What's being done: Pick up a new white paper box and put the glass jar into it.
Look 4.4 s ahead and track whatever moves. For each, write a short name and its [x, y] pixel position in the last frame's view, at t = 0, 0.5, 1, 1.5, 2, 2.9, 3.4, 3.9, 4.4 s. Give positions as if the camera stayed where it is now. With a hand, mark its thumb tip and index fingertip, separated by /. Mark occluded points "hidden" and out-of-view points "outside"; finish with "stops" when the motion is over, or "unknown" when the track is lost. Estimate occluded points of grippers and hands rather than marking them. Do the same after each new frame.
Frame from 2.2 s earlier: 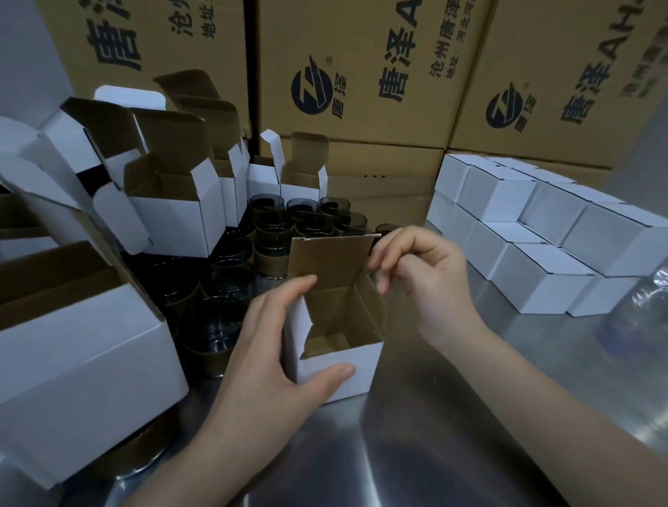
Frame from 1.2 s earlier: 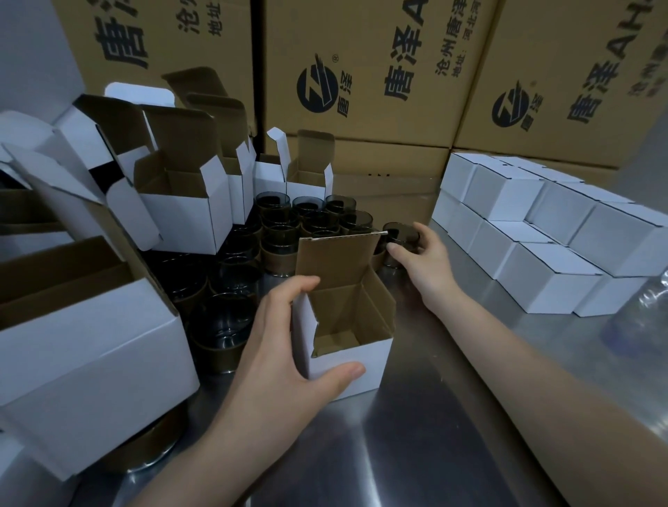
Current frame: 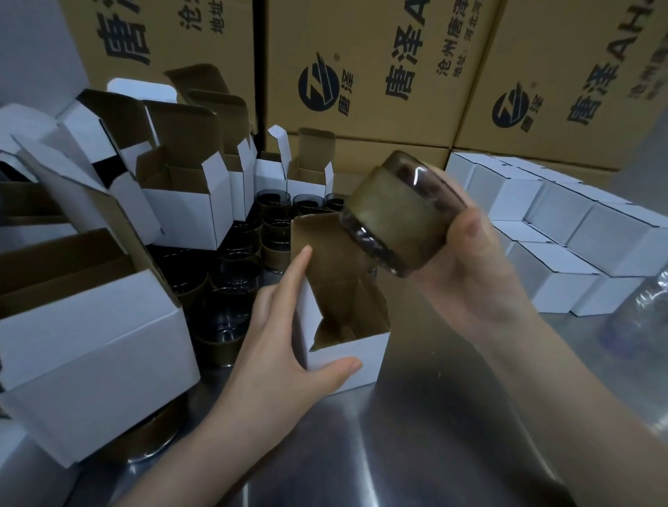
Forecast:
glass jar with brown sleeve: hidden [343, 263] [361, 285] [342, 305] [338, 312] [336, 317] [337, 315] [343, 321] [343, 321]
left hand: [361, 367]/[318, 249] [363, 369]/[336, 275] [364, 372]/[323, 266] [364, 374]/[320, 266] [360, 369]/[320, 268] [362, 373]/[322, 263] [363, 374]/[324, 264] [362, 367]/[329, 256] [309, 294]/[313, 245]
right hand: [460, 204]/[393, 166] [367, 257]/[353, 204] [365, 295]/[356, 238] [320, 324]/[338, 275] [307, 335]/[339, 301] [308, 339]/[350, 308] [308, 340]/[343, 307] [413, 256]/[389, 243] [370, 297]/[358, 272]

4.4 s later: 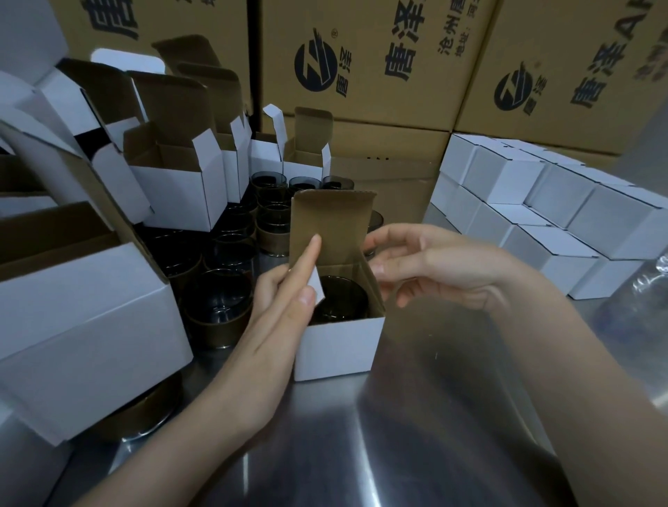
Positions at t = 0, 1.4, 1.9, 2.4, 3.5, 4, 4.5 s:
left hand: [304, 275]/[309, 225] [330, 320]/[311, 279] [362, 371]/[319, 281] [353, 352]/[313, 252] [348, 330]/[317, 254] [341, 328]/[312, 250] [348, 334]/[311, 247]
right hand: [367, 278]/[355, 254] [372, 271]/[336, 271] [355, 305]/[339, 275] [352, 308]/[326, 270] [352, 322]/[318, 283] [345, 295]/[322, 279] [348, 304]/[321, 280]

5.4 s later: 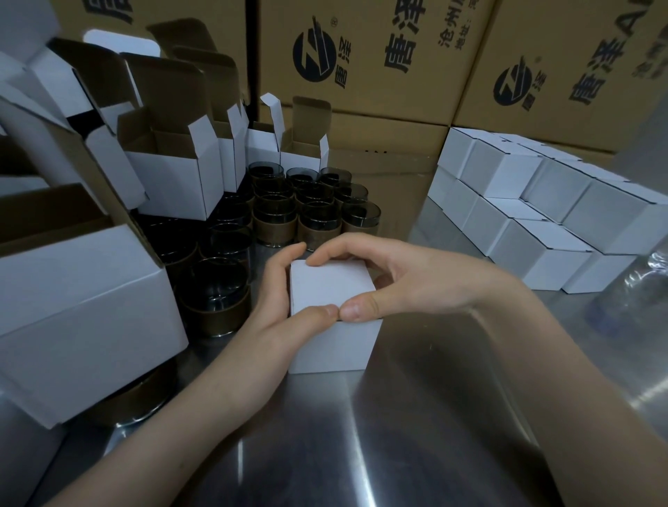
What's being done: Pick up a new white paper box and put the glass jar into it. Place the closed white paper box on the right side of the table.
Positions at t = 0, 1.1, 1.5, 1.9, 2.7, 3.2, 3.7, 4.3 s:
small white paper box: [334, 317] [336, 288] [331, 281] [331, 278] [537, 156] [526, 185] [522, 184] [530, 180]
left hand: [332, 317]/[310, 243] [351, 333]/[314, 238] [343, 334]/[308, 239] [327, 323]/[311, 243] [340, 343]/[360, 352] [352, 359]/[369, 367] [351, 359]/[368, 364] [347, 356]/[364, 368]
right hand: [337, 311]/[308, 263] [361, 282]/[349, 250] [362, 262]/[351, 247] [337, 300]/[341, 242] [531, 143]/[564, 135] [528, 173]/[560, 165] [526, 171]/[561, 167] [527, 176]/[564, 161]

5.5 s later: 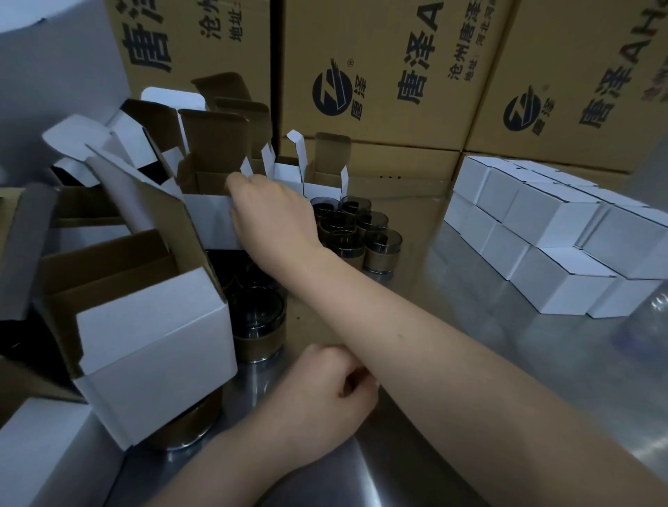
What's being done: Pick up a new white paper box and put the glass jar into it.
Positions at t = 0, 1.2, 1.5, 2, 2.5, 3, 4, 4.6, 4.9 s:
small white paper box: [214, 199] [352, 281] [354, 295] [358, 299] [365, 313] [361, 315] [365, 316] [360, 296] [362, 291]
glass jar with brown sleeve: [382, 252] [382, 252] [382, 252] [382, 252] [382, 252] [382, 252] [397, 245] [424, 243] [438, 236]
left hand: [376, 378]/[378, 382] [360, 329]/[309, 236] [362, 331]/[320, 231] [367, 335]/[348, 248] [365, 356]/[336, 281] [363, 355]/[332, 295] [363, 354]/[336, 280] [355, 325]/[332, 238] [381, 304]/[331, 237]
right hand: [245, 201]/[236, 195] [392, 278]/[391, 278] [392, 294]/[395, 297] [397, 279]/[382, 280] [414, 265]/[399, 264] [414, 282]/[391, 272] [370, 238]/[396, 224] [421, 224]/[417, 224] [447, 213]/[422, 216]

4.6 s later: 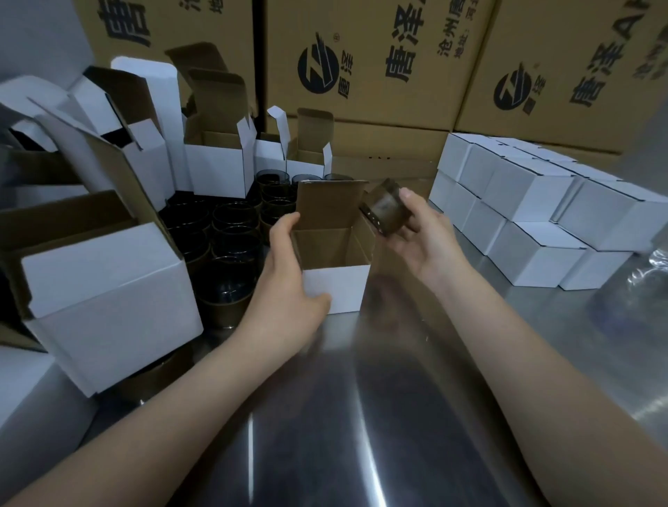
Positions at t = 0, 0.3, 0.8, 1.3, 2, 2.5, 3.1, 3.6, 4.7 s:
glass jar with brown sleeve: [385, 208] [401, 202] [407, 172] [330, 195] [340, 220] [339, 233] [335, 248] [334, 253] [340, 250]
left hand: [327, 294]/[303, 208] [351, 273]/[302, 207] [342, 271]/[295, 203] [349, 273]/[298, 204] [352, 277]/[295, 196] [356, 281]/[297, 198] [358, 283]/[299, 199] [357, 283]/[298, 199] [346, 274]/[321, 230]
right hand: [395, 197]/[392, 197] [421, 186]/[398, 190] [428, 157]/[412, 156] [344, 202]/[345, 158] [342, 223]/[345, 182] [330, 237]/[343, 193] [324, 257]/[343, 223] [327, 262]/[337, 231] [354, 228]/[346, 212]

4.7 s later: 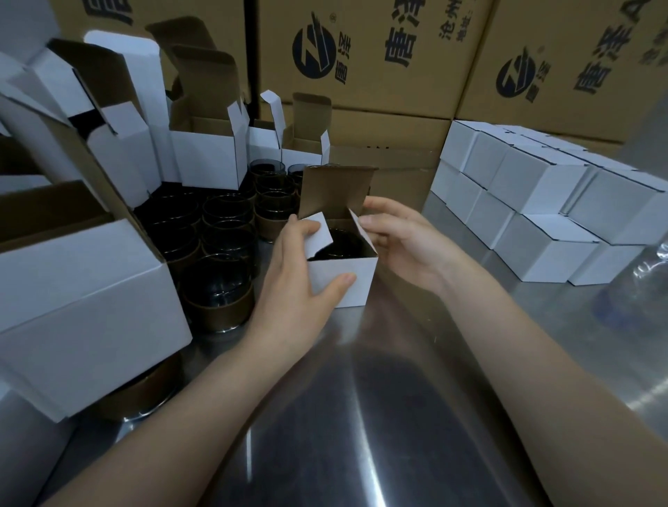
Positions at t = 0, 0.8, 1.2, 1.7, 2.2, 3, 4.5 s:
left hand: [348, 272]/[321, 224] [322, 240]/[303, 203] [329, 243]/[330, 220] [352, 269]/[325, 224] [350, 262]/[322, 218] [345, 242]/[317, 212] [329, 250]/[319, 215]
right hand: [357, 221]/[347, 204] [353, 229]/[337, 216] [366, 232]/[337, 220] [353, 240]/[337, 219] [350, 249]/[333, 222] [353, 249]/[330, 221] [346, 249]/[330, 227]

